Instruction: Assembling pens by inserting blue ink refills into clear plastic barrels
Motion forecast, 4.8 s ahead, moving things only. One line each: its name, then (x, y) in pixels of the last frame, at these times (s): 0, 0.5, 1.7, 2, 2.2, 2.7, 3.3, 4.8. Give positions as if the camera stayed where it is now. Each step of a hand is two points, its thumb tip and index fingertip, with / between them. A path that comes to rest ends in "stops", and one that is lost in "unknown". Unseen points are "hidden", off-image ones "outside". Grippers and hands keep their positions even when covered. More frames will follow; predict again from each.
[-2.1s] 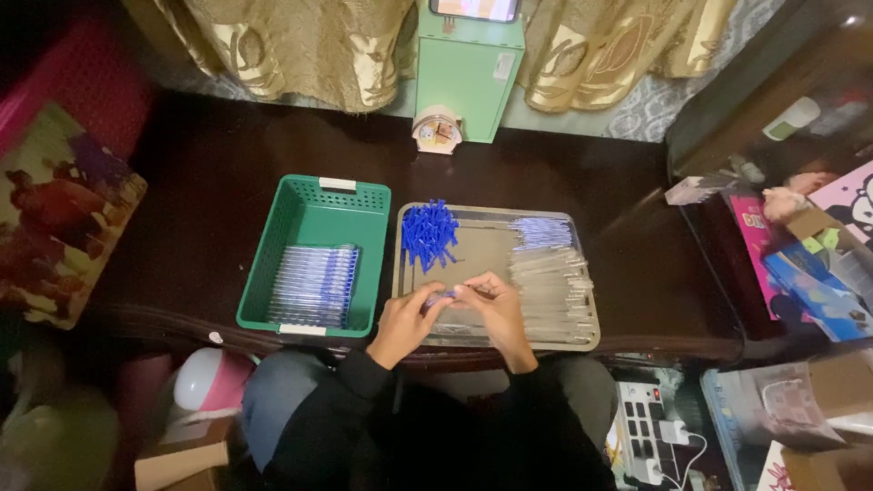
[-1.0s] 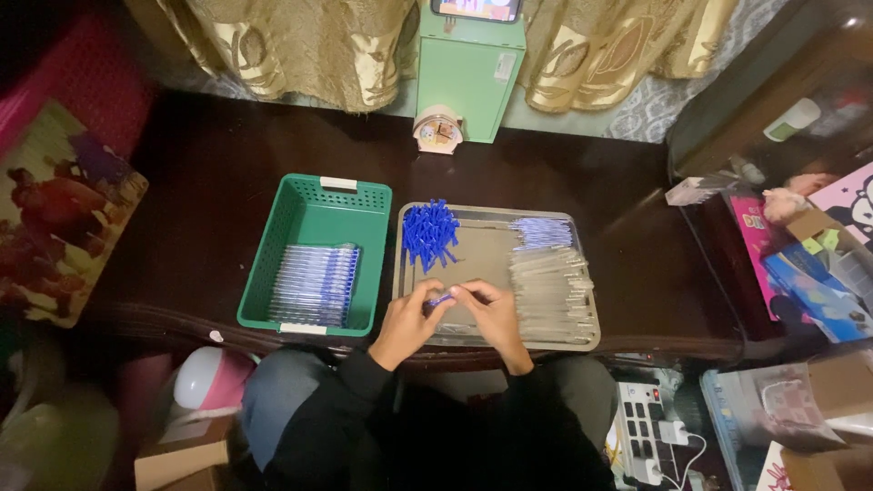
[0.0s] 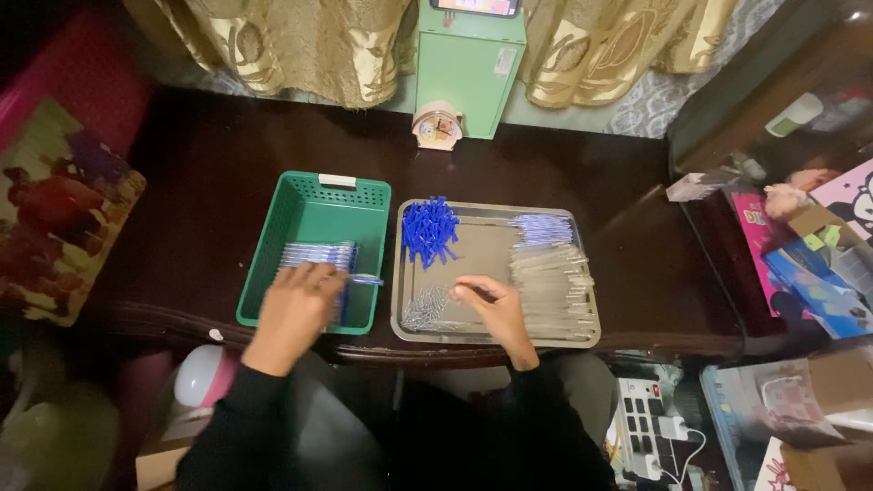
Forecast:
left hand: (333, 286)/(345, 282) (314, 282)/(313, 283) (315, 296)/(306, 297) (308, 297)/(301, 298) (307, 295)/(302, 299) (313, 288)/(310, 292) (525, 295)/(524, 285) (557, 289)/(549, 297)
right hand: (454, 288)/(453, 281) (460, 284)/(459, 279) (462, 286)/(461, 282) (466, 286)/(464, 283) (469, 288)/(468, 283) (488, 280)/(490, 275) (569, 273)/(569, 268) (578, 271)/(578, 267)

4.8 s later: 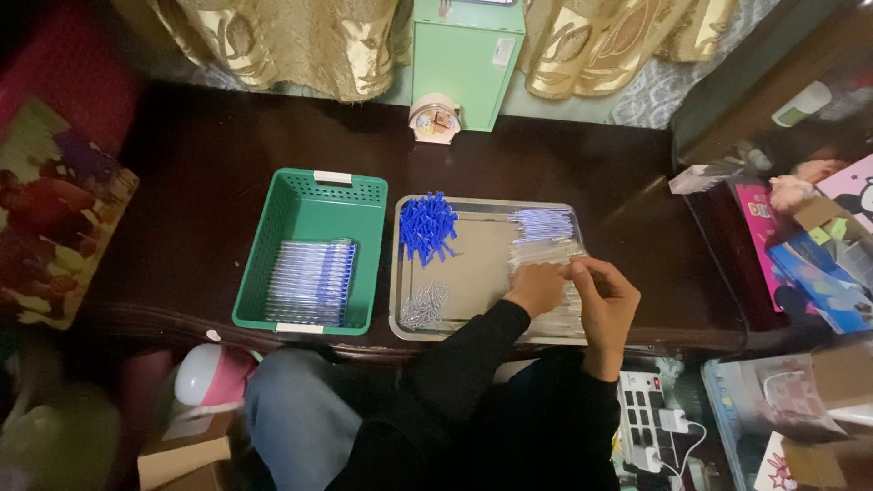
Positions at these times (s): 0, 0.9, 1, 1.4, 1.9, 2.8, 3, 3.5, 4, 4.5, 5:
clear plastic pen barrel: hidden hidden hidden (492, 246) (442, 297) (429, 297) (428, 296) (428, 295) (427, 299) stops
small metal spring: hidden hidden hidden hidden hidden hidden hidden (451, 307) (464, 279) (459, 286) hidden
left hand: (552, 282)/(545, 290) (557, 285)/(555, 292) (558, 283)/(556, 280) (495, 254)/(501, 242) (456, 292)/(464, 280) (447, 291)/(455, 278) (446, 289)/(452, 277) (442, 289)/(453, 273) (443, 292)/(455, 276) (447, 293)/(458, 277) (450, 298)/(461, 279)
right hand: (571, 264)/(572, 259) (574, 264)/(575, 258) (576, 263)/(578, 258) (517, 292)/(519, 285) (452, 329)/(447, 312) (446, 326)/(447, 319) (444, 327)/(446, 319) (446, 322)/(452, 314) (467, 286)/(469, 273) (465, 286)/(470, 276) (459, 289)/(465, 273)

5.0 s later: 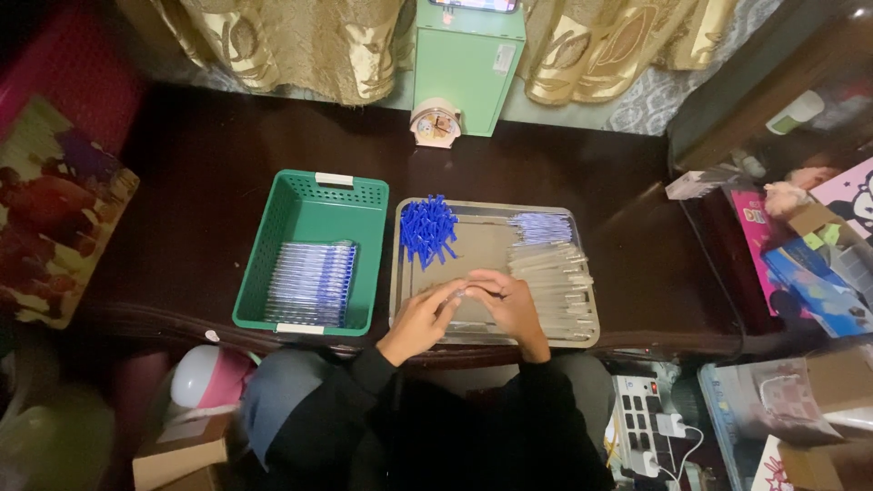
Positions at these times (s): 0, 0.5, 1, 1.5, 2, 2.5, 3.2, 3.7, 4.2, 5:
blue ink refill: hidden hidden hidden hidden hidden (515, 228) (490, 279) (486, 282) (470, 289) (435, 300)
right hand: (465, 291)/(470, 275) (520, 268)/(518, 263) (565, 221)/(560, 211) (559, 225)/(550, 222) (557, 222)/(557, 224) (524, 237)/(520, 232) (498, 286)/(493, 278) (493, 289)/(489, 282) (478, 292)/(484, 292) (477, 246)/(476, 239)

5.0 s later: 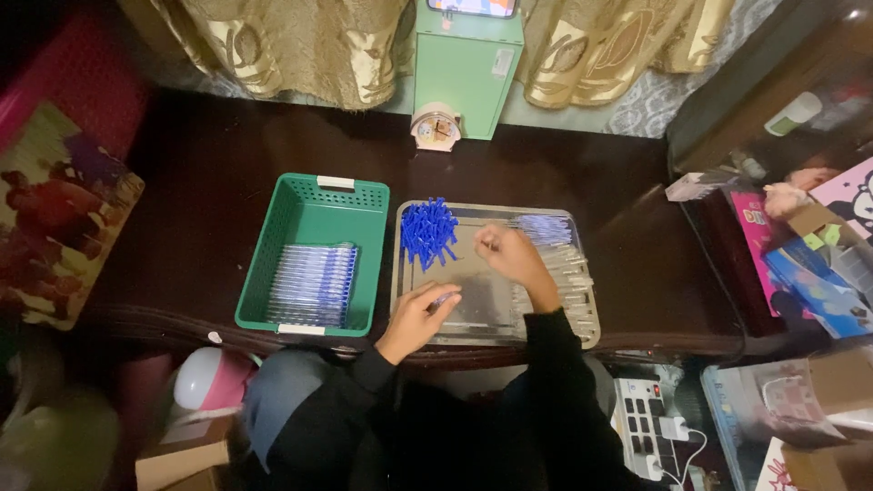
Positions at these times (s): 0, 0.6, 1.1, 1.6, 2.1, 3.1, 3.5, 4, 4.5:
blue plastic pen plunger: hidden hidden hidden hidden (456, 213) (464, 283) (465, 286) (463, 290) (448, 298)
right hand: (477, 250)/(476, 243) (457, 238)/(458, 224) (454, 219)/(450, 211) (452, 218)/(451, 216) (461, 214)/(455, 209) (484, 270)/(485, 281) (483, 273)/(485, 284) (471, 280)/(473, 290) (456, 289)/(459, 299)

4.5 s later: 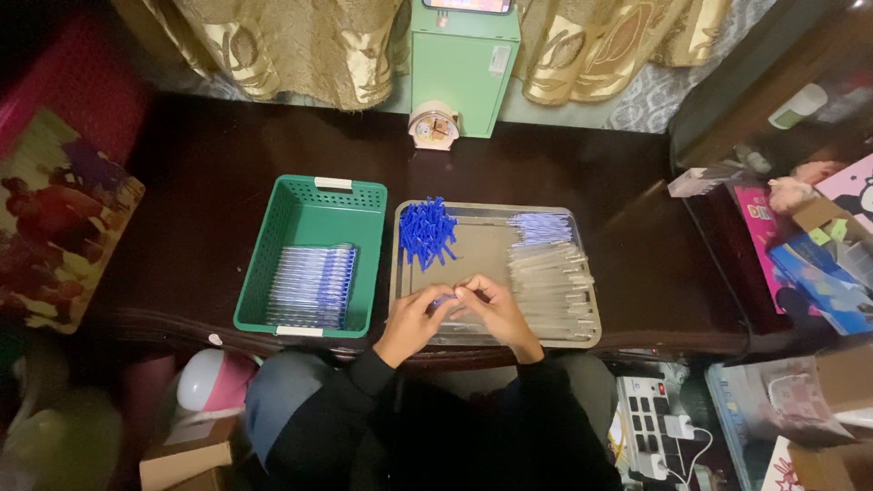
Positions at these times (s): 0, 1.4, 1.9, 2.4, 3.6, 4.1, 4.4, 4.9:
clear plastic pen barrel: (430, 304) (318, 284) hidden hidden hidden hidden hidden hidden
blue plastic pen plunger: (446, 297) (347, 284) hidden hidden hidden hidden hidden hidden
left hand: (453, 304)/(451, 293) (306, 292)/(318, 290) (305, 294)/(304, 301) (304, 296)/(301, 302) (302, 298)/(299, 304) (301, 291)/(299, 298) (394, 279)/(389, 280) (548, 305)/(532, 292)
right hand: (454, 288)/(458, 299) (450, 305)/(440, 307) (448, 303)/(442, 302) (454, 297)/(447, 297) (457, 297)/(452, 298) (491, 273)/(484, 272) (537, 267)/(530, 263) (554, 273)/(549, 268)

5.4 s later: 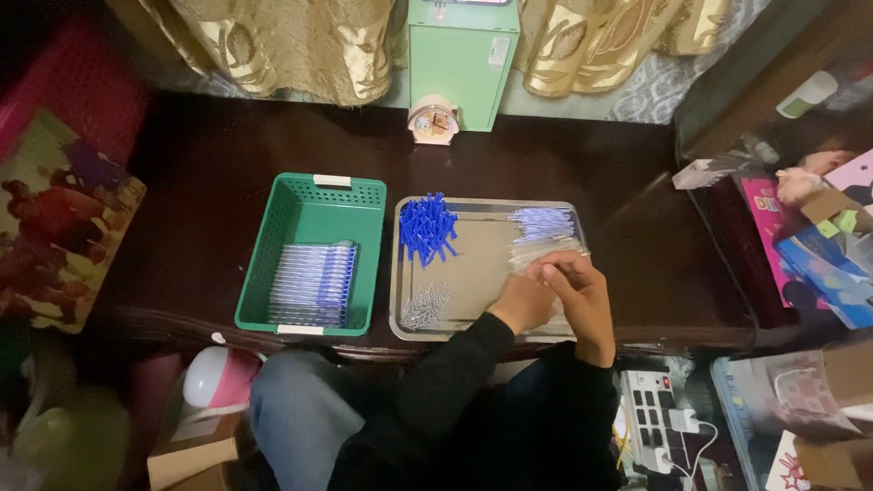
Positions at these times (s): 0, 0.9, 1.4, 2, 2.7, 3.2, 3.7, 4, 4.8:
clear plastic pen barrel: hidden hidden hidden (506, 325) (434, 292) (425, 296) (421, 296) stops
left hand: (552, 307)/(541, 296) (561, 314)/(546, 311) (553, 314)/(543, 316) (510, 348)/(517, 327) (451, 285)/(451, 284) (439, 287)/(444, 280) (434, 286)/(440, 282) stops
right hand: (543, 267)/(539, 263) (547, 267)/(543, 265) (548, 267)/(543, 265) (553, 267)/(548, 263) (477, 303)/(468, 287) (442, 324)/(444, 297) (444, 321)/(449, 313) (443, 322)/(446, 320) (449, 319)/(445, 313)

